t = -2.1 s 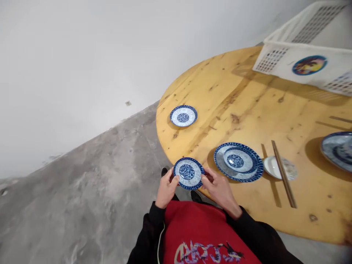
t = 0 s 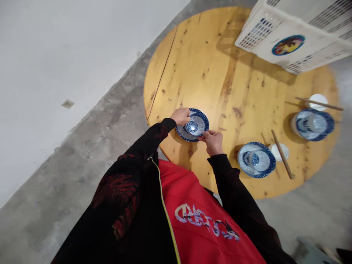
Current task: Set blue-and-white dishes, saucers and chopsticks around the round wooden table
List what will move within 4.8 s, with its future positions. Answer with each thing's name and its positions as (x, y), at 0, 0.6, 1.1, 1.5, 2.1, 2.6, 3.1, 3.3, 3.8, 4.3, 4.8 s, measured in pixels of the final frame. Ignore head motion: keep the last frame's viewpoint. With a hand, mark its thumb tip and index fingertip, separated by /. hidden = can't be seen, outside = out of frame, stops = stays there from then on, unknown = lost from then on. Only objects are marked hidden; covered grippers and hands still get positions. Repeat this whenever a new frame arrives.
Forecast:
left hand: (187, 119)/(187, 121) (186, 118)/(188, 118) (185, 118)/(188, 119) (185, 118)/(188, 118) (185, 118)/(188, 119) (186, 118)/(188, 118) (187, 115)/(186, 117) (187, 115)/(185, 117) (178, 109)/(179, 113) (186, 150)/(185, 149) (189, 122)/(188, 127)
right hand: (202, 134)/(203, 135) (200, 133)/(202, 135) (200, 134)/(202, 136) (200, 134)/(201, 135) (200, 134)/(201, 135) (200, 134)/(200, 136) (201, 131)/(201, 134) (201, 131)/(201, 135) (214, 144)/(213, 146) (255, 204)/(243, 196) (272, 235)/(258, 224)

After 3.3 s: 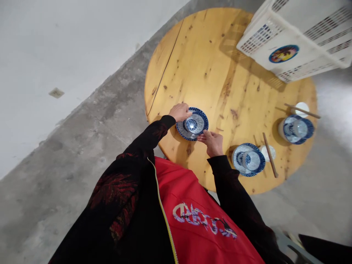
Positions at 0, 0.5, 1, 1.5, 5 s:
left hand: (189, 113)/(187, 115) (182, 106)/(182, 111) (187, 149)/(186, 147) (191, 121)/(189, 125) outside
right hand: (202, 130)/(202, 134) (214, 144)/(213, 146) (249, 201)/(238, 194) (261, 229)/(248, 218) unknown

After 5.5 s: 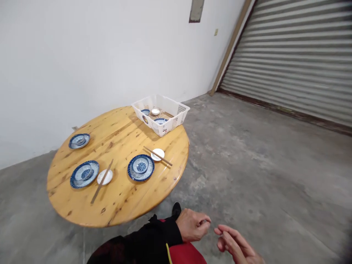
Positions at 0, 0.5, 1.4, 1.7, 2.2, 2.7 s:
left hand: (206, 225)/(212, 224) (213, 178)/(217, 178) (197, 138)/(198, 139) (188, 137)/(189, 138) (177, 138)/(177, 138) (176, 134)/(176, 134)

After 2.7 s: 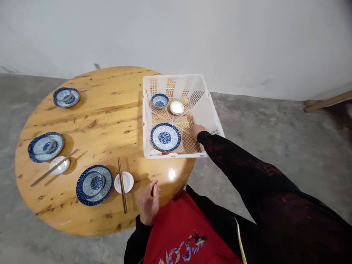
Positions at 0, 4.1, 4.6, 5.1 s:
small white saucer: (177, 107) (168, 101) outside outside
left hand: (155, 186)/(158, 182) (156, 106)/(159, 113) outside unknown

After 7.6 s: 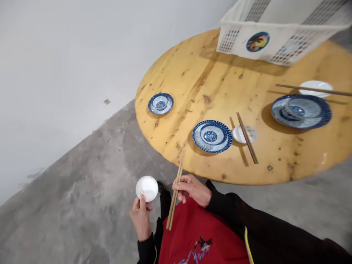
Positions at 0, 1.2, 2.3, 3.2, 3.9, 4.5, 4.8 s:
small white saucer: (147, 188) (158, 122) (169, 105) stops
pair of wooden chopsticks: (176, 191) (162, 138) (161, 117) (161, 115) (169, 121) stops
left hand: (144, 194)/(148, 203) (157, 128)/(154, 134) (155, 108)/(153, 114) (156, 106)/(152, 110) (156, 105)/(152, 108) stops
right hand: (171, 185)/(174, 190) (159, 133)/(160, 139) (159, 112)/(160, 119) (157, 112)/(158, 118) (164, 119)/(164, 123) (167, 122)/(167, 121) (167, 118)/(167, 120)

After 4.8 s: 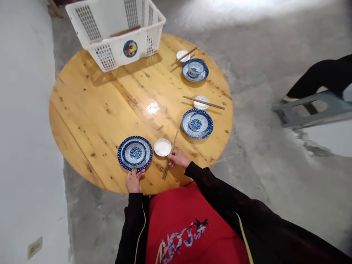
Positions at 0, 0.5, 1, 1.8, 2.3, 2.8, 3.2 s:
left hand: (136, 165)/(137, 169) (136, 165)/(136, 170) (134, 165)/(136, 170) (135, 165)/(136, 170) (129, 167)/(137, 172) (154, 169)/(156, 174) (161, 155)/(164, 162)
right hand: (165, 158)/(168, 159) (165, 159)/(168, 160) (167, 159)/(169, 159) (168, 159)/(169, 159) (167, 158)/(171, 159) (165, 158)/(170, 157) (171, 155)/(172, 156)

